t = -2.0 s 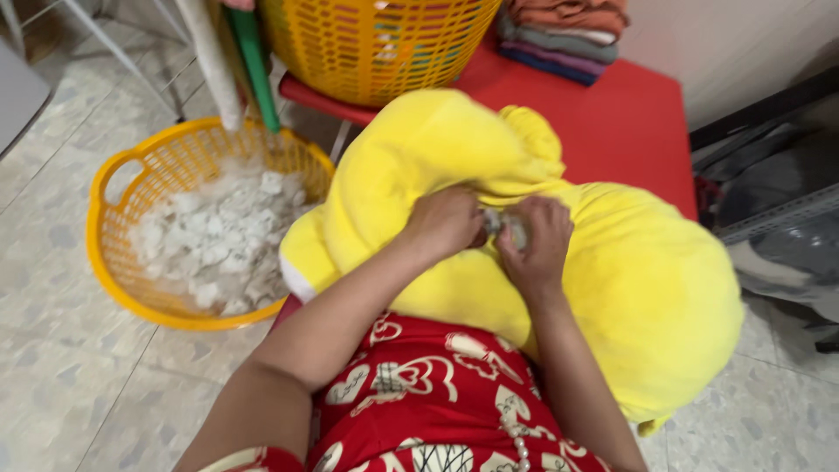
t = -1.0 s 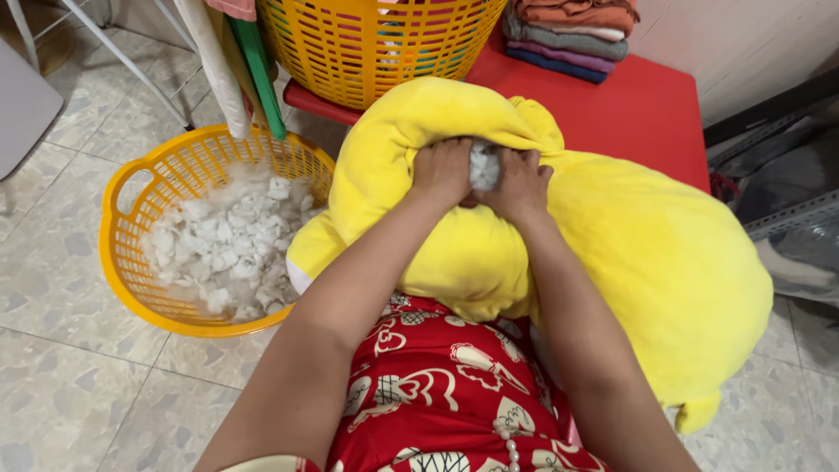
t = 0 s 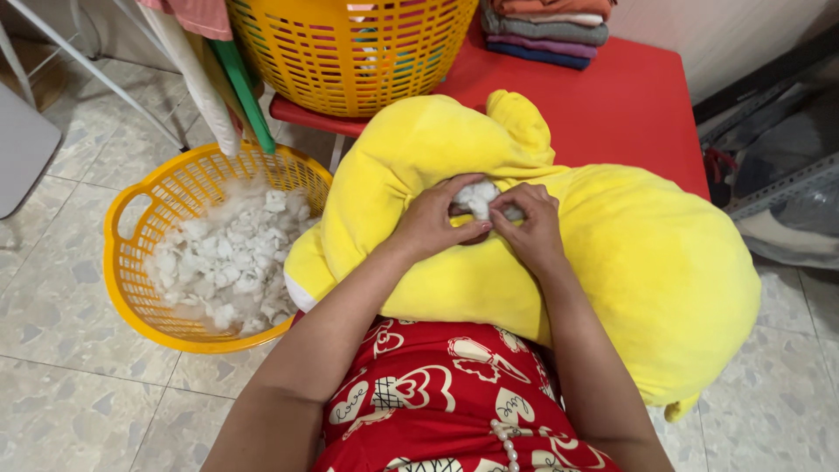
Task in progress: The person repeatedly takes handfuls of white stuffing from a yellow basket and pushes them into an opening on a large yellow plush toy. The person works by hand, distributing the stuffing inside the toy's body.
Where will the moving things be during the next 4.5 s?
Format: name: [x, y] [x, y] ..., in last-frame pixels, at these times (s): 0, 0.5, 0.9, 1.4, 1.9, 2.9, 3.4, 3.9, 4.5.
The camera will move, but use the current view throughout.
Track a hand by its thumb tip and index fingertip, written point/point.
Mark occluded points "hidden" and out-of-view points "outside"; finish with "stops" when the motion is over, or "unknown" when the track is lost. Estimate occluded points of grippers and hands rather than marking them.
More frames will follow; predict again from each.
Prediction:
large yellow plush toy: [544, 246] [546, 252] [531, 224] [537, 224] [535, 242] [536, 234] [532, 238] [536, 228] [535, 228]
clump of white stuffing: [477, 199] [458, 201] [322, 148] hidden hidden hidden hidden hidden hidden
clump of white stuffing: hidden hidden hidden hidden [472, 192] [470, 185] [465, 189] [447, 182] [414, 178]
left hand: [481, 225]/[480, 179] [456, 207]/[463, 187] [324, 161]/[307, 136] [248, 190]/[196, 170] [461, 204]/[458, 179] [442, 192]/[451, 166] [466, 203]/[465, 164] [443, 177]/[453, 162] [413, 181]/[422, 153]
right hand: [491, 217]/[493, 206] [498, 212]/[496, 194] [485, 216]/[485, 187] [490, 215]/[492, 186] [473, 216]/[489, 179] [505, 185]/[503, 165] [476, 204]/[477, 165] [475, 209]/[484, 158] [468, 220]/[472, 170]

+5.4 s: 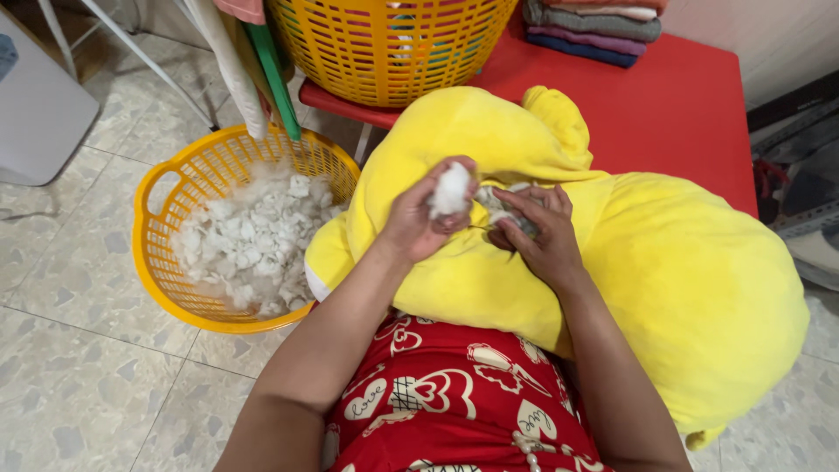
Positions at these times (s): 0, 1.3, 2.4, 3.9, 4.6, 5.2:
large yellow plush toy: [570, 243] [571, 254] [591, 245] [569, 240] [568, 245] [570, 255]
clump of white stuffing: [450, 191] [530, 208] [303, 168] hidden hidden hidden
left hand: [440, 169]/[471, 164] [532, 239]/[536, 169] [304, 164]/[295, 158] [483, 181]/[474, 134] [501, 180]/[490, 144] [482, 170]/[485, 125]
right hand: [498, 228]/[495, 195] [575, 211]/[585, 167] [532, 220]/[543, 180] [483, 167]/[516, 118] [507, 180]/[535, 140] [510, 216]/[520, 206]

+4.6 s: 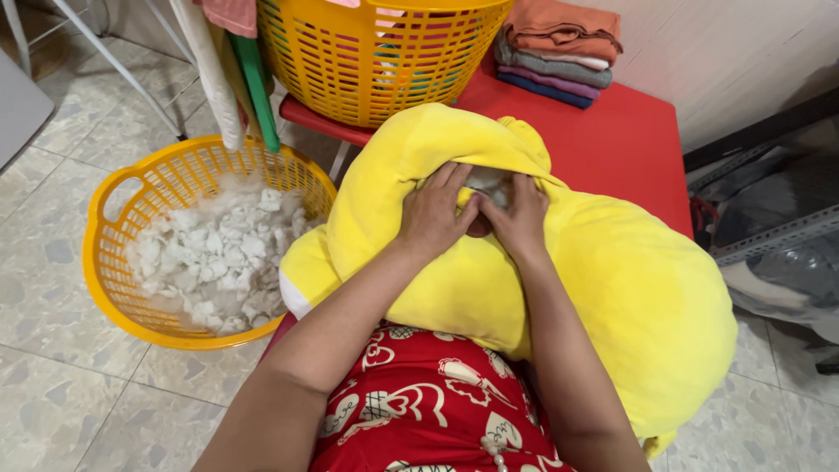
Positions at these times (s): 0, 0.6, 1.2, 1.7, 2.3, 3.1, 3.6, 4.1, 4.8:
large yellow plush toy: [535, 260] [537, 267] [543, 275] [537, 272] [545, 271] [544, 267] [541, 258] [537, 267] [534, 268]
clump of white stuffing: hidden [481, 194] [492, 211] [483, 223] [467, 222] [407, 228] [259, 187] hidden hidden
left hand: [476, 198]/[466, 164] [459, 186]/[463, 147] [461, 208]/[471, 185] [478, 236]/[487, 209] [459, 229]/[461, 216] [390, 230]/[395, 220] [263, 200]/[246, 192] [484, 238]/[493, 185] [461, 209]/[471, 194]
right hand: [481, 199]/[506, 164] [483, 232]/[492, 222] [499, 237]/[518, 196] [481, 242]/[485, 223] [482, 235]/[482, 219] [484, 234]/[483, 217] [501, 236]/[526, 202] [501, 228]/[510, 219] [507, 229]/[523, 208]

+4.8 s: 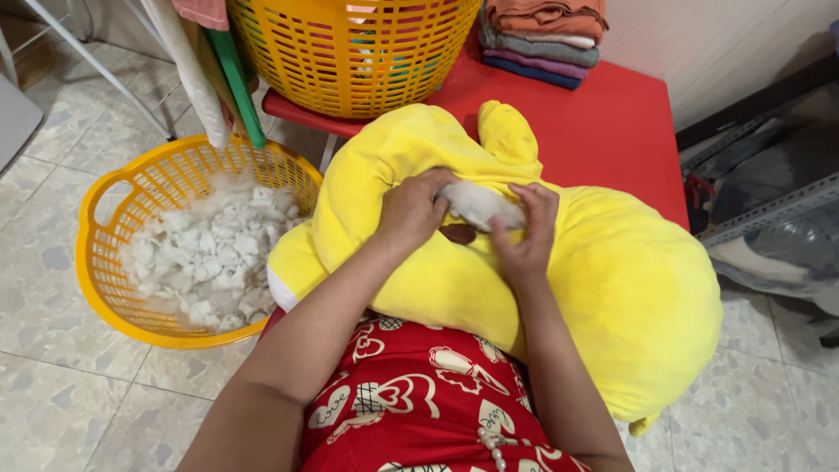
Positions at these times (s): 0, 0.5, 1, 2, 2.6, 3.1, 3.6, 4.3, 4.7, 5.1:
clump of white stuffing: [480, 205] [466, 205] [488, 215] [463, 213] [437, 233] [448, 212] [438, 226] [339, 195] [238, 194] hidden
left hand: [447, 198]/[456, 183] [449, 207]/[457, 183] [446, 201]/[452, 184] [446, 218]/[438, 210] [410, 264]/[396, 268] [441, 242]/[417, 207] [444, 228]/[440, 209] [318, 194]/[316, 179] [226, 195]/[217, 187] [277, 177]/[258, 151]
right hand: [494, 218]/[509, 195] [479, 225]/[480, 212] [533, 210]/[532, 219] [465, 228]/[466, 189] [478, 228]/[458, 195] [455, 241]/[465, 194] [445, 240]/[441, 199] [446, 231]/[450, 201] [459, 235]/[467, 201] [472, 230]/[476, 204]

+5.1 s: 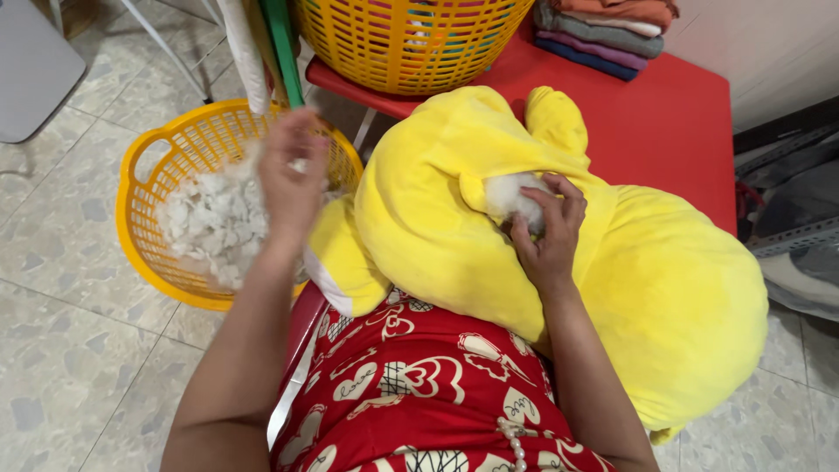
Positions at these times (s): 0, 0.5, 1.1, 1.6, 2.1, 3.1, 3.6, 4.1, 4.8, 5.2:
large yellow plush toy: [564, 249] [568, 255] [570, 257] [568, 256] [576, 249] [582, 249] [580, 250] [567, 247] [565, 247] [580, 242]
clump of white stuffing: [511, 198] [513, 194] [495, 226] [559, 207] [520, 215] [515, 188] [503, 196] [471, 205] [291, 151] [275, 153]
clump of white stuffing: hidden hidden hidden hidden hidden hidden hidden hidden [493, 206] [522, 200]
left hand: [324, 146]/[307, 118] [514, 203]/[473, 177] [484, 239]/[475, 240] [540, 242]/[577, 190] [502, 228]/[501, 221] [528, 232]/[515, 186] [506, 216]/[506, 195] [452, 221]/[461, 211] [284, 161]/[277, 148] [275, 170]/[244, 158]
right hand: [517, 219]/[526, 193] [520, 217]/[528, 192] [517, 226]/[527, 203] [565, 248]/[600, 191] [529, 245]/[557, 197] [523, 231]/[558, 190] [510, 227]/[527, 189] [496, 228]/[493, 202] [507, 234]/[510, 198] [518, 229]/[545, 186]

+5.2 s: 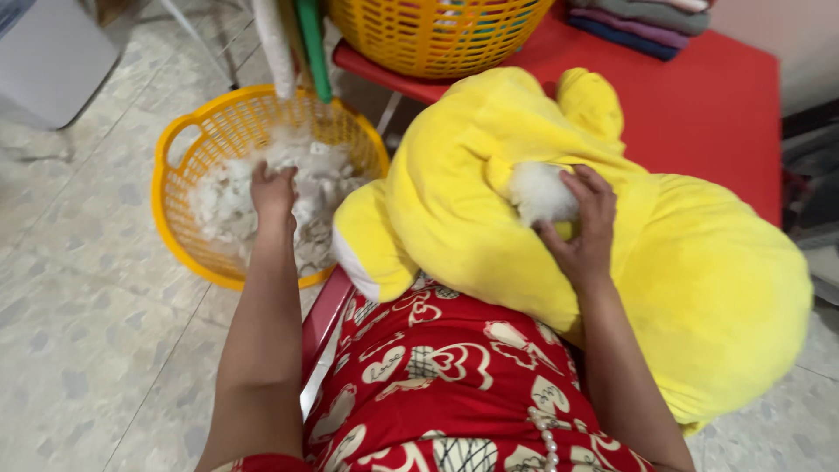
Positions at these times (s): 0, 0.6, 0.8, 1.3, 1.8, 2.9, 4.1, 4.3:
large yellow plush toy: [600, 233] [580, 251] [587, 242] [574, 253] [585, 252] [591, 254] [584, 247] [579, 248]
clump of white stuffing: [540, 191] [523, 186] [518, 162] [565, 190] [554, 185] [480, 196] hidden hidden
left hand: [295, 167]/[266, 156] [503, 212]/[514, 141] [493, 205]/[502, 130] [481, 177]/[475, 105] [485, 183]/[487, 117] [459, 197]/[448, 192] [374, 139]/[371, 118] [526, 200]/[544, 172]
right hand: [536, 221]/[564, 177] [505, 204]/[523, 165] [498, 188]/[526, 147] [621, 211]/[606, 211] [558, 228]/[620, 174] [502, 222]/[493, 181] [538, 216]/[578, 189] [540, 218]/[566, 197]

